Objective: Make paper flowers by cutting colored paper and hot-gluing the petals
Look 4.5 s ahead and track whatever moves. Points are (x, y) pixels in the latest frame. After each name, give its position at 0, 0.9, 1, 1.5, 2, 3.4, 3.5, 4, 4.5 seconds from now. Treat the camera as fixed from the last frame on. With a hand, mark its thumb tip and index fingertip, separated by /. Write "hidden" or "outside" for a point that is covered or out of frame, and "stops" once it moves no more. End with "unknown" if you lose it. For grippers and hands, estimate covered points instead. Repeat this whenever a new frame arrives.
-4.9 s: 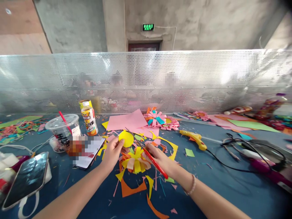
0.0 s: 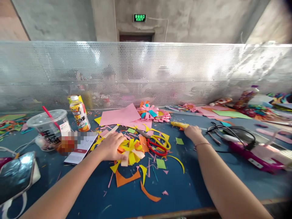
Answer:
yellow paper circle: hidden (123, 131) (122, 131) (125, 133) (128, 136) (125, 137) stops
yellow hot glue gun: (182, 126) (155, 116) (150, 120) (146, 124) (149, 121) (137, 135) (136, 135) (137, 134) (143, 131)
left hand: (127, 159)/(126, 141) (117, 129)/(119, 132) (118, 130)/(118, 132) (122, 134)/(121, 135) (124, 135)/(124, 137) (121, 135)/(121, 136) stops
right hand: (185, 129)/(186, 130) (153, 124)/(160, 118) (150, 128)/(155, 121) (148, 130)/(151, 125) (151, 127)/(155, 122) (144, 139)/(145, 135) (144, 138)/(145, 135) (145, 137)/(145, 132) (151, 134)/(151, 130)

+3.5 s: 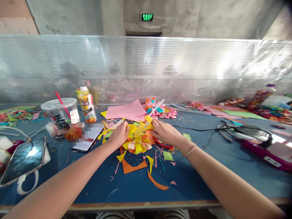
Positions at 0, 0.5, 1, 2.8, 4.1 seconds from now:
yellow paper circle: (132, 129) (132, 130) (132, 130) (138, 139) (137, 137)
yellow hot glue gun: (144, 127) (144, 126) (150, 123) (180, 124) (183, 122)
left hand: (128, 127)/(128, 128) (128, 128)/(129, 129) (128, 129)/(128, 129) (129, 136)/(136, 138) (128, 142)/(134, 148)
right hand: (151, 130)/(152, 127) (152, 129)/(152, 125) (158, 126)/(159, 122) (177, 126)/(182, 126) (143, 144)/(139, 148)

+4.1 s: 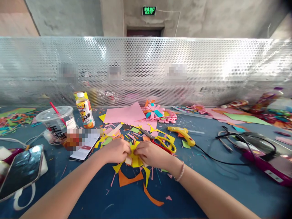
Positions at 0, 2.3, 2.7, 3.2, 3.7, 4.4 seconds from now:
yellow hot glue gun: (182, 133) (175, 126) (151, 132) (149, 139) (146, 144) (145, 148)
left hand: (125, 152)/(131, 158) (134, 153)/(134, 154) (132, 154)/(134, 153) (133, 152)/(132, 156) (131, 151)/(131, 155) (130, 152)/(134, 154)
right hand: (140, 154)/(136, 157) (175, 130)/(178, 130) (156, 136)/(158, 130) (153, 140)/(155, 134) (152, 143)/(154, 139) (154, 142)/(155, 142)

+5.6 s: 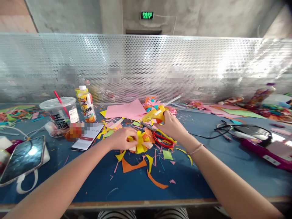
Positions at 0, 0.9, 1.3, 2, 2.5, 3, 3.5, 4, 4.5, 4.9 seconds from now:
yellow paper circle: (140, 137) (139, 129) (135, 131) (135, 130) (136, 130) (136, 130) (135, 129) (136, 129) (137, 131) (137, 131)
yellow hot glue gun: (155, 114) (163, 110) (157, 114) (148, 125) (150, 123) (147, 125) (146, 131) (145, 134) (153, 124) (156, 117)
yellow and orange paper flower: (138, 142) (137, 133) (134, 132) (135, 133) stops
left hand: (137, 144)/(135, 143) (129, 132)/(134, 132) (125, 125)/(130, 126) (132, 135)/(133, 137) (134, 134)/(133, 138) (133, 134)/(133, 138) (134, 134)/(132, 137) (132, 135)/(133, 136) (132, 136)/(134, 138) (138, 144)/(133, 138)
right hand: (155, 122)/(160, 116) (162, 118)/(168, 112) (158, 121)/(162, 114) (154, 127)/(154, 120) (155, 126)/(157, 120) (153, 127)/(154, 121) (154, 129)/(152, 127) (154, 130)/(150, 128) (159, 123)/(160, 122) (163, 120)/(163, 116)

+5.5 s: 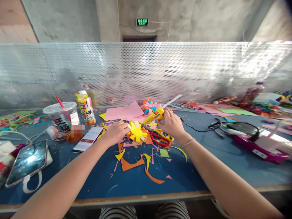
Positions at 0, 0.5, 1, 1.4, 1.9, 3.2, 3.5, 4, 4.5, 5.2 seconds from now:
yellow hot glue gun: (154, 116) (152, 118) (149, 123) (149, 124) (148, 125) (143, 130) (145, 130) (145, 130) (145, 131) (152, 122)
left hand: (126, 132)/(128, 133) (127, 133)/(127, 134) (135, 139)/(132, 138) (133, 138)/(132, 139) unknown
right hand: (159, 120)/(160, 114) (157, 122)/(158, 117) (154, 125)/(156, 121) (153, 126)/(155, 122) (152, 127)/(154, 122) (150, 128)/(146, 126) (152, 128)/(147, 126) (153, 127)/(149, 125) (154, 127)/(148, 126) (159, 121)/(158, 119)

